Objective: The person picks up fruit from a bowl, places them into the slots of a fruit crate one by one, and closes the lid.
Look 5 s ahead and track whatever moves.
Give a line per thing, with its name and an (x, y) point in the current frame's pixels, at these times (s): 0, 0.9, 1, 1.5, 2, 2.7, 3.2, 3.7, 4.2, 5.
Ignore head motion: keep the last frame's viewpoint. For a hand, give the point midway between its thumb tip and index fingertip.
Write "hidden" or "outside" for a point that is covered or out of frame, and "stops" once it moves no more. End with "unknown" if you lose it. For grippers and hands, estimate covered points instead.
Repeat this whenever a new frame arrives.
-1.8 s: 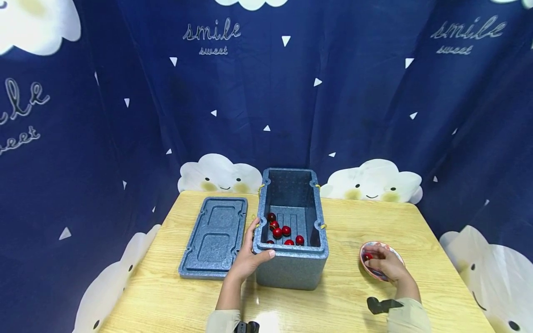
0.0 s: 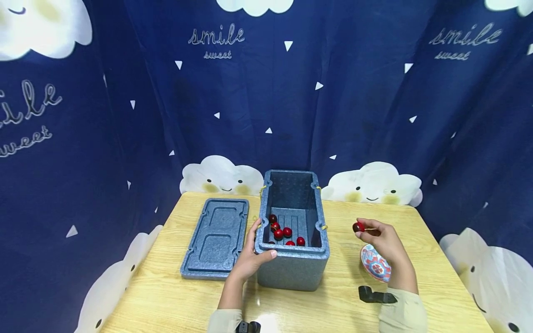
red cherry: (359, 227) (336, 208) (334, 208) (316, 204) (299, 209) hidden hidden hidden hidden hidden
left hand: (269, 234) (269, 234) (269, 234) (269, 234) (269, 234) (266, 238) (246, 251) (224, 254) (199, 250) (191, 243)
right hand: (359, 225) (338, 209) (336, 209) (320, 206) (301, 209) (300, 215) (294, 224) (269, 218) (241, 217) (233, 239)

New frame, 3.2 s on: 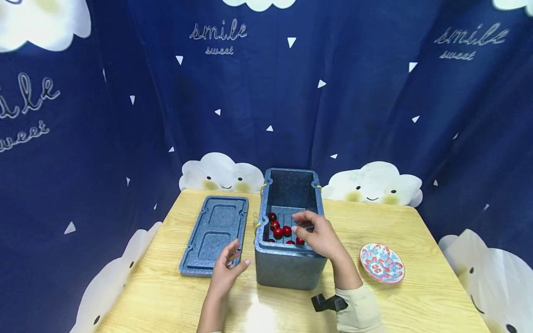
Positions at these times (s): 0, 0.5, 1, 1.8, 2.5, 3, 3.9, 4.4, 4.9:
blue foam crate lid: (218, 232) (218, 232) (218, 232) (218, 232) (219, 233) (213, 233) (201, 218) (212, 210) (237, 203)
left hand: (246, 250) (223, 252) (198, 249) (190, 241) (191, 241) (184, 242) (166, 231) (173, 225) (199, 217)
right hand: (295, 223) (269, 217) (241, 216) (233, 238) (239, 252) (234, 252) (231, 241) (243, 233) (267, 228)

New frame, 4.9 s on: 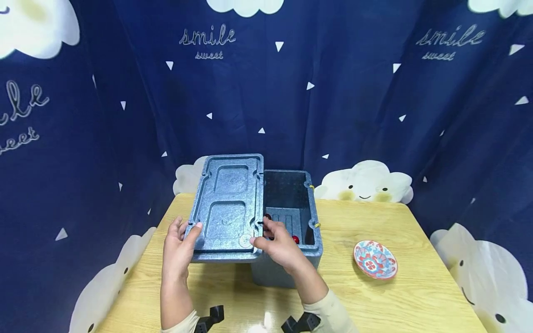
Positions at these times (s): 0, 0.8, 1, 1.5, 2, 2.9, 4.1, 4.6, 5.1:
blue foam crate lid: (228, 203) (272, 193) (280, 193) (289, 182) (291, 169) (292, 151) (295, 151) (298, 161) (296, 172)
left hand: (192, 219) (244, 211) (253, 212) (263, 200) (263, 188) (262, 170) (256, 167) (253, 169) (252, 176)
right hand: (260, 228) (305, 218) (310, 218) (319, 205) (323, 193) (326, 173) (339, 166) (341, 170) (341, 175)

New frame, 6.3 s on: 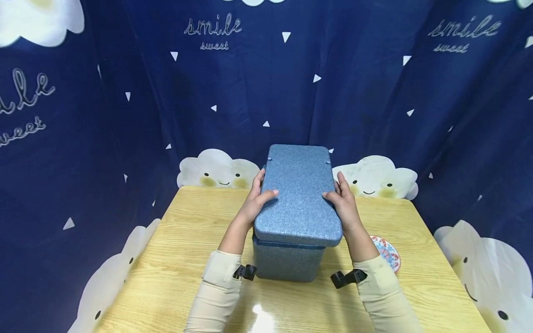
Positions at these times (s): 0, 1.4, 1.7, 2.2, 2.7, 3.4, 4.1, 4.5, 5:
left hand: (273, 180) (271, 189) (270, 192) (268, 197) (269, 200) (269, 198) (271, 181) stops
right hand: (333, 182) (316, 191) (314, 193) (312, 196) (312, 199) (312, 198) (312, 179) stops

